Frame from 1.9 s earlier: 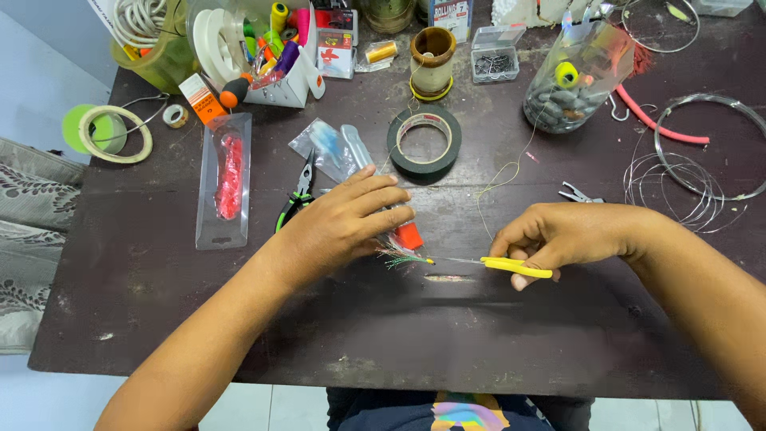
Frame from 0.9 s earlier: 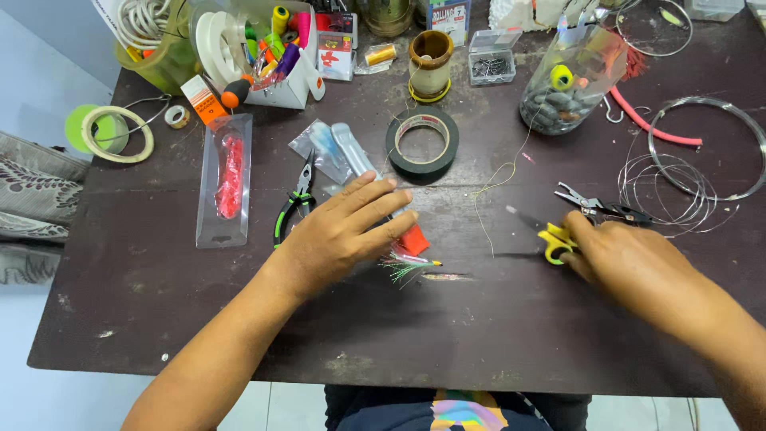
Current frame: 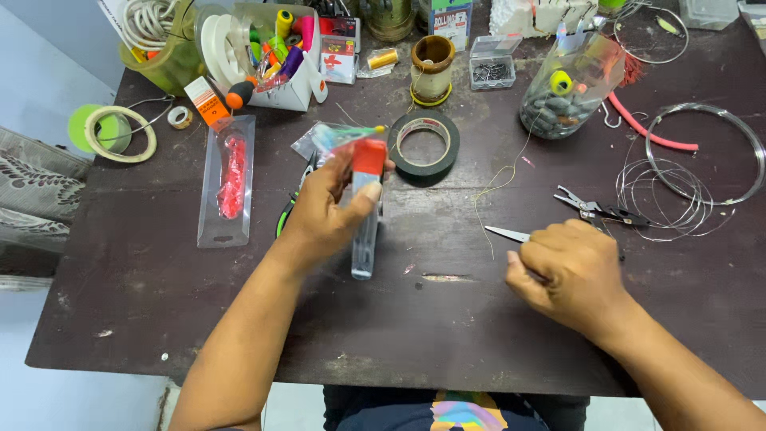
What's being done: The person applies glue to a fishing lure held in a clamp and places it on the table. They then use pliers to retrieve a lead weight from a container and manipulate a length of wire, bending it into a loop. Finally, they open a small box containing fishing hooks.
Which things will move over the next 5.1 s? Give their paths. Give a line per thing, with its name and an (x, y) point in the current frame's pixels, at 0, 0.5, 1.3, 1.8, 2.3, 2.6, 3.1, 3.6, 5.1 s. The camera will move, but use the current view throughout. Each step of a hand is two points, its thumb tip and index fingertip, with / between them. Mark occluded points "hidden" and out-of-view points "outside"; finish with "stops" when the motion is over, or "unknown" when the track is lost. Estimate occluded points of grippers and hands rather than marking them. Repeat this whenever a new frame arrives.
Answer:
metal spring clamp with orange tips and lure: (366, 204) (354, 209) (329, 204) (329, 205) (357, 198) (367, 210) (365, 222) (355, 188) (364, 263)
left hand: (377, 190)/(385, 155) (348, 180)/(380, 157) (328, 160)/(342, 134) (351, 173)/(349, 152) (386, 198)/(367, 174) (399, 213)/(380, 182) (389, 244)/(398, 223) (393, 224)/(387, 186) (394, 304)/(403, 300)
right hand: (508, 249)/(541, 275) (426, 200)/(416, 173) (409, 100)/(408, 106) (403, 89)/(366, 5) (485, 122)/(466, 99) (512, 197)/(509, 185) (531, 218)/(526, 207) (537, 219)/(532, 208) (541, 216)/(535, 206)

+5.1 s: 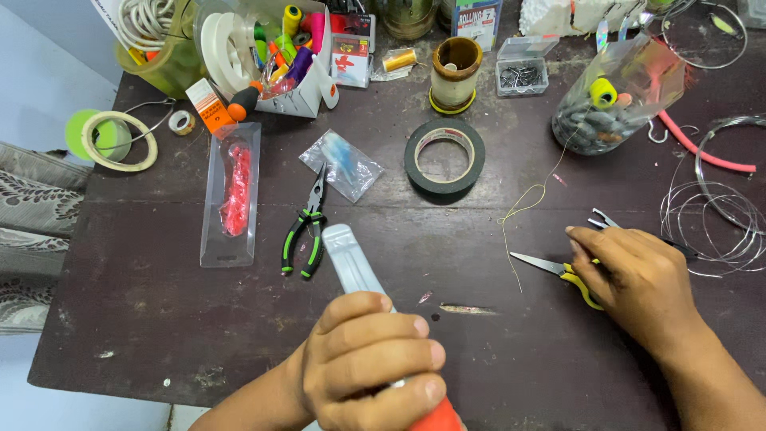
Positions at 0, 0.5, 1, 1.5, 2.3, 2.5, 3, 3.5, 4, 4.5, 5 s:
metal spring clamp with orange tips and lure: (383, 329) (376, 238) (385, 232) (398, 232) (326, 195) (320, 192) (316, 190) (318, 193) (276, 178) (236, 137) (54, 106)
left hand: (419, 385)/(430, 381) (408, 242)/(394, 214) (417, 236)/(401, 206) (408, 256)/(388, 198) (354, 198)/(299, 162) (348, 195)/(296, 162) (344, 193)/(291, 155) (344, 193)/(294, 159) (299, 178)/(249, 147) (261, 130)/(206, 106) (81, 86)/(36, 88)
right hand: (576, 245)/(570, 234) (559, 249)/(556, 241) (561, 253)/(559, 245) (558, 252)/(557, 248) (482, 171)/(484, 155) (471, 109)/(462, 70) (454, 83)/(445, 74) (441, 83)/(433, 74) (459, 77)/(447, 50) (460, 131)/(457, 108) (398, 129)/(401, 126)

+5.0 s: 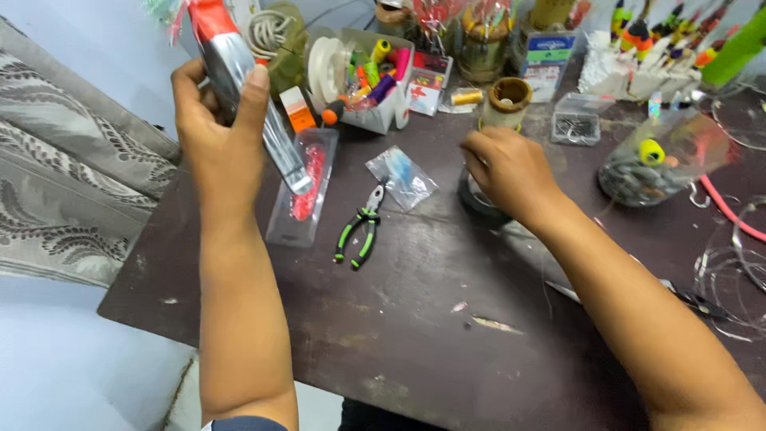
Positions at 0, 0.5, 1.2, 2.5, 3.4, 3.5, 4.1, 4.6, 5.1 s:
metal spring clamp with orange tips and lure: (239, 84) (303, 88) (297, 83) (310, 86) (311, 83) (310, 83) (314, 89) (368, 138) (350, 121)
left hand: (264, 73)/(230, 69) (315, 75)/(285, 53) (311, 69)/(280, 42) (322, 73)/(288, 46) (327, 72)/(291, 45) (327, 71)/(290, 45) (333, 75)/(293, 56) (386, 128)/(353, 116) (374, 119)/(334, 102)
right hand: (464, 150)/(467, 149) (357, 96)/(359, 100) (374, 63)/(368, 66) (365, 80)/(368, 71) (389, 14)/(379, 17) (393, 31)/(379, 31) outside/(393, 1) (550, 81)/(530, 60) (627, 189)/(607, 170)

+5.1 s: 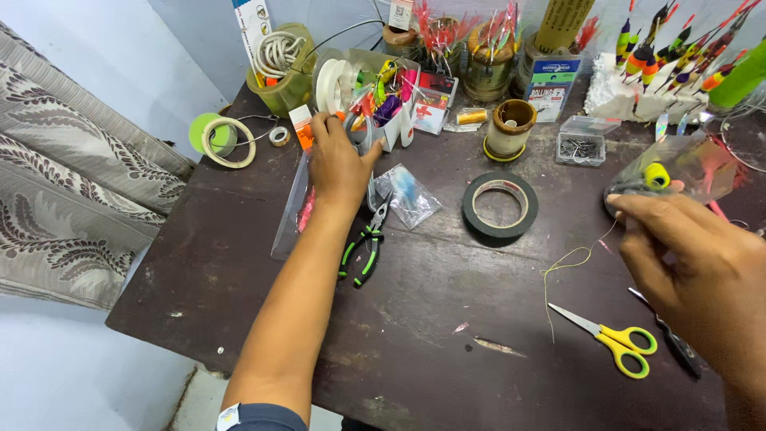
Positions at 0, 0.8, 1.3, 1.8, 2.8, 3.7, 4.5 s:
left hand: (380, 141)/(341, 124) (386, 143)/(340, 120) (389, 167)/(355, 139) (523, 282)/(530, 264) (482, 310)/(479, 306) (494, 321)/(495, 317) (404, 252)/(377, 222)
right hand: (632, 222)/(611, 201) (671, 242)/(643, 221) (698, 250)/(675, 222) (741, 316)/(738, 291) (689, 425)/(706, 402) outside (632, 344)/(623, 319)

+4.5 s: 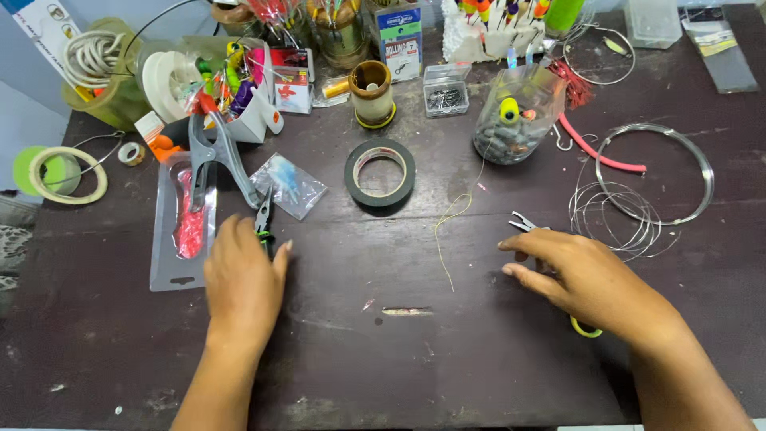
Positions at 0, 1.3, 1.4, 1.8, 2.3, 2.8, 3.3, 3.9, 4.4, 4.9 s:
green and black long-nose pliers: (262, 227) (696, 180) (727, 169) (704, 164) (652, 178) (623, 177) (574, 177) (578, 184) (537, 191) (639, 160)
clear plastic container of lead weights: (516, 116) (516, 116) (516, 116) (518, 115) (513, 125) (508, 164) (505, 172) stops
left hand: (293, 245)/(254, 223) (472, 200)/(455, 148) (468, 174)/(452, 115) (529, 162)/(484, 87) (518, 172)/(490, 102) (503, 203)/(491, 128) (497, 207)/(489, 142) (491, 213)/(502, 139) (503, 219)/(497, 142) (505, 214)/(501, 139)
right hand: (508, 274)/(500, 253) (643, 197)/(611, 179) (672, 183)/(646, 164) (660, 181)/(643, 172) (625, 194)/(619, 179) (606, 198)/(602, 177) (542, 192)/(553, 170) (568, 209)/(571, 175) (584, 200)/(584, 209) (556, 189)/(558, 199)

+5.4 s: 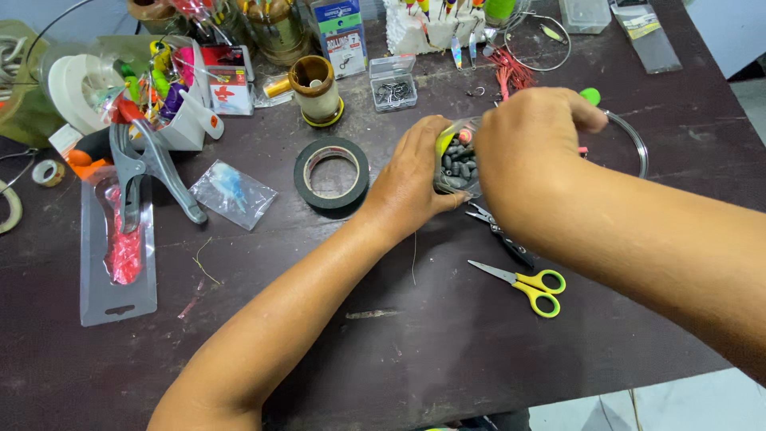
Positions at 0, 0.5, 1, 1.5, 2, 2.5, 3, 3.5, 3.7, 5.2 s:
green and black long-nose pliers: (588, 99) (577, 113) (570, 96) (582, 131) (553, 136) (526, 141) (500, 146) (540, 131) (546, 137) (384, 280)
clear plastic container of lead weights: (462, 160) (456, 158) (452, 162) (453, 161) (466, 166) (460, 167) (467, 156) (447, 128) (456, 121) (466, 128)
small oval lead weight: hidden hidden hidden hidden hidden hidden hidden (463, 108) (472, 116) (342, 212)
left hand: (463, 199)/(451, 124) (466, 194)/(446, 121) (462, 197)/(452, 123) (464, 195)/(455, 126) (466, 199)/(454, 128) (468, 200)/(451, 134) (464, 196)/(444, 121) (460, 168)/(428, 120) (472, 155)/(435, 112) (324, 239)/(328, 201)
right hand: (541, 162)/(537, 151) (509, 202)/(502, 150) (528, 150)/(540, 137) (525, 183)/(534, 177) (475, 144)/(508, 133) (496, 174)/(500, 149) (528, 158)/(554, 143) (566, 150)/(584, 138) (569, 138)/(582, 124) (377, 299)/(396, 330)

